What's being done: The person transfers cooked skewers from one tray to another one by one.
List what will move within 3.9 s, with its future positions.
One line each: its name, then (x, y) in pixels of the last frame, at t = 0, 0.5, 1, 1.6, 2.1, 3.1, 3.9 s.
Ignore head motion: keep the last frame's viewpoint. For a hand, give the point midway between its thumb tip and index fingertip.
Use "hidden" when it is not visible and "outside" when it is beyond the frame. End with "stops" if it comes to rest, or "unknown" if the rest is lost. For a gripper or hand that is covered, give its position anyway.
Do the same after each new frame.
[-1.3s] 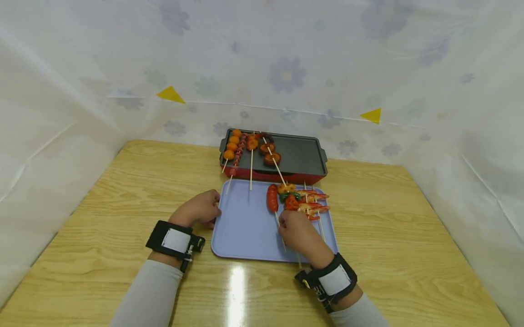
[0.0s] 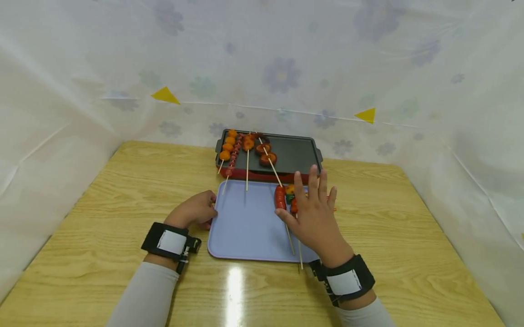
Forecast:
right hand: (289, 192) (292, 191) (300, 188) (340, 185) (347, 201) (329, 222) (329, 221)

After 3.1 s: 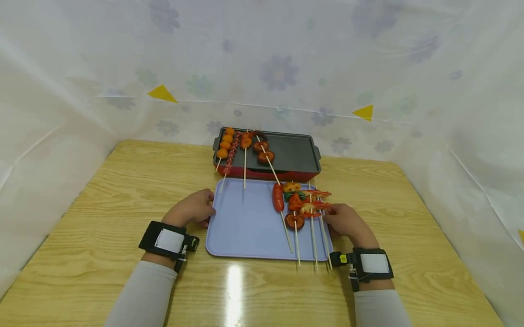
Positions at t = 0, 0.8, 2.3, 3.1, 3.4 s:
left hand: (215, 207) (215, 207) (245, 171) (267, 174) (271, 162)

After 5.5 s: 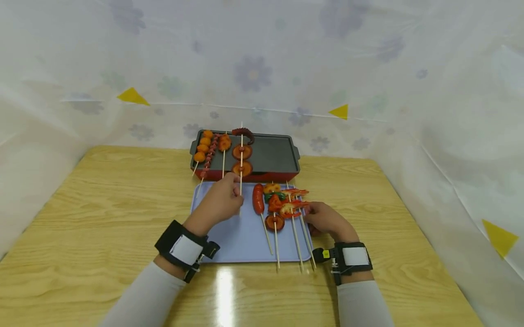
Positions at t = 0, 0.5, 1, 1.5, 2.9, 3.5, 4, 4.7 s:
skewer with two mushrooms and a dark tentacle: (242, 168) (239, 175) (240, 183) (240, 198) (242, 221) stops
left hand: (244, 189) (240, 196) (240, 204) (237, 218) (241, 241) (241, 239) (239, 229) (241, 196)

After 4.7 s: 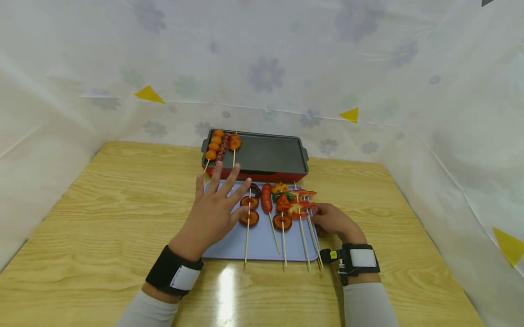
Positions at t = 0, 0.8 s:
left hand: (251, 196) (244, 169)

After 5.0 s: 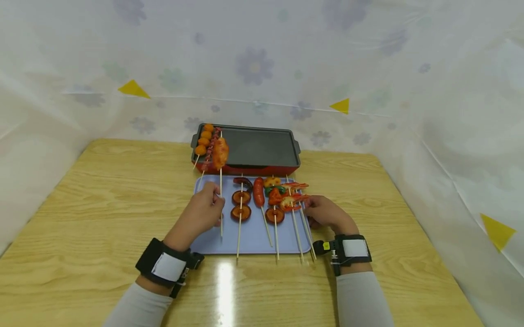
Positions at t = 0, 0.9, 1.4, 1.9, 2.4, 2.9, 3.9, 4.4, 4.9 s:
orange chicken wing skewer: (220, 163) (222, 180) (222, 188) (222, 194) stops
left hand: (224, 197) (221, 211) (219, 219) (217, 224) (220, 225) (227, 220) (213, 169) (193, 165) (197, 168)

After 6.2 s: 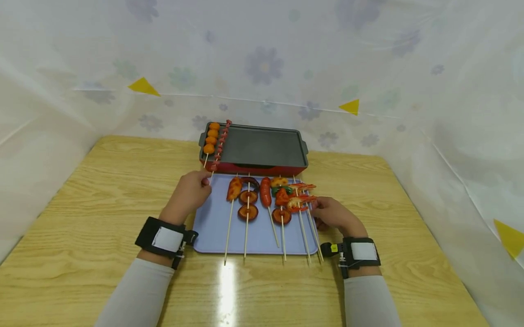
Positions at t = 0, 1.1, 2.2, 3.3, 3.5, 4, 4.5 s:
skewer of small red meat pieces: (221, 145) (221, 141) (227, 145) (224, 159) (218, 168) (220, 185) (221, 192)
left hand: (211, 182) (214, 184) (218, 189) (216, 205) (213, 215) (213, 233) (213, 238)

